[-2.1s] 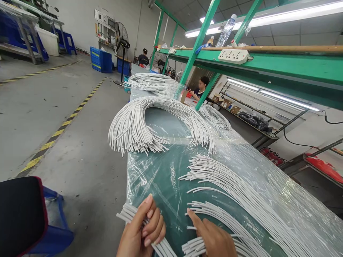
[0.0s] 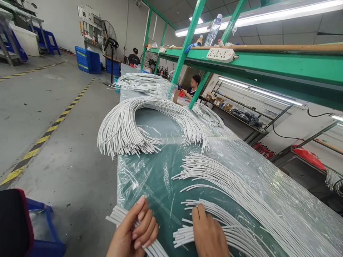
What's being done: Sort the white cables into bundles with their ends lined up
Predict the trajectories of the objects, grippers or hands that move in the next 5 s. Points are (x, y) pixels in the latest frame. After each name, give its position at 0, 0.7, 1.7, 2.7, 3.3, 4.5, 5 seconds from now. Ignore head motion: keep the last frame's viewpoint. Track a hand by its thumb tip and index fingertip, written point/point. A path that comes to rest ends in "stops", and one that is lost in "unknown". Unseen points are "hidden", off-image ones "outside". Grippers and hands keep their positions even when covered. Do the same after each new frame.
bundle of white cables: (212, 235) hidden (211, 248) (227, 237) (225, 237) (224, 244) (224, 240)
left hand: (146, 196)/(141, 219) (141, 200)/(134, 223) (139, 199)/(135, 222) (138, 200)/(133, 223) (139, 200)/(135, 223) stops

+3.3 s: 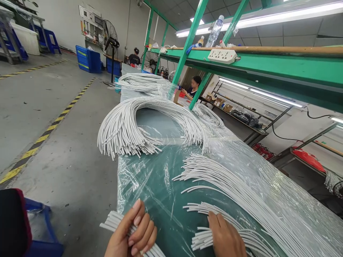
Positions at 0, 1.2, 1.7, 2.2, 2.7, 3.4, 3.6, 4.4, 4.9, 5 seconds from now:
bundle of white cables: (226, 240) (226, 247) (226, 243) (226, 248) (223, 247) (224, 248) (222, 245) (218, 241) (223, 248) (221, 243)
right hand: (220, 222)/(209, 214) (214, 226)/(204, 221) (218, 223)/(207, 211) (215, 224)/(206, 217) (208, 227)/(192, 211) (204, 228)/(195, 222) (209, 227)/(190, 203) (208, 222)/(194, 215) (199, 226)/(199, 225) (205, 221)/(200, 213)

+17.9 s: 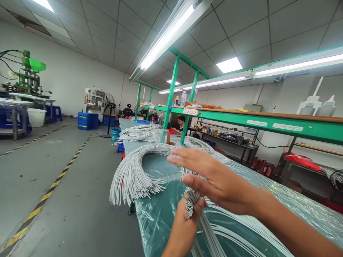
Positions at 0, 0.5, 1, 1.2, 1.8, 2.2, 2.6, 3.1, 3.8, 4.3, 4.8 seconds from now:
bundle of white cables: (198, 218) (200, 219) (203, 221) (204, 221) (200, 226) (198, 224) (197, 225) (198, 227) (198, 229) (202, 233) (202, 231)
left hand: (203, 197)/(204, 203) (204, 197)/(205, 200) (212, 202)/(204, 216) (211, 203)/(212, 206) (206, 200)/(204, 205) (204, 201)/(201, 201) (204, 203)/(201, 203) (203, 205)/(200, 203) (205, 208)/(202, 206) (210, 205)/(200, 216) (207, 208)/(206, 207)
right hand: (180, 185)/(166, 163) (197, 194)/(185, 171) (210, 205)/(200, 191) (210, 207)/(205, 191) (206, 213)/(203, 204) (202, 210)/(197, 205) (200, 212)/(197, 210) (203, 210)/(197, 205) (206, 213)/(201, 216) (199, 209)/(187, 200) (201, 214)/(196, 184)

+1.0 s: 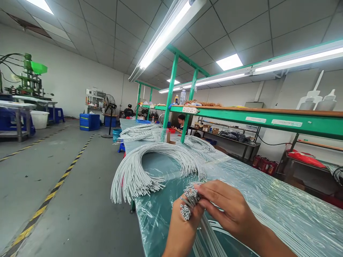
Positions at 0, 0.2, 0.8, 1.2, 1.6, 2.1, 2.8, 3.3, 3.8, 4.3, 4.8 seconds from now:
bundle of white cables: (197, 218) (198, 218) (196, 222) (193, 221) (192, 222) (194, 224) (193, 225) (196, 229) (196, 227) stops
left hand: (208, 199)/(200, 212) (207, 200)/(207, 203) (202, 197)/(200, 202) (199, 198)/(197, 198) (199, 200)/(197, 200) (198, 202)/(196, 200) (200, 205)/(198, 203) (204, 202)/(196, 212) (202, 204)/(201, 204) (204, 205)/(198, 205) (204, 203)/(202, 208)
right hand: (205, 202)/(194, 188) (205, 204)/(199, 188) (202, 210)/(199, 201) (198, 207)/(194, 202) (196, 209)/(194, 208) (199, 207)/(194, 203) (201, 210)/(197, 212) (193, 206)/(181, 197) (196, 211)/(191, 181) (201, 205)/(193, 196) (201, 208)/(191, 198)

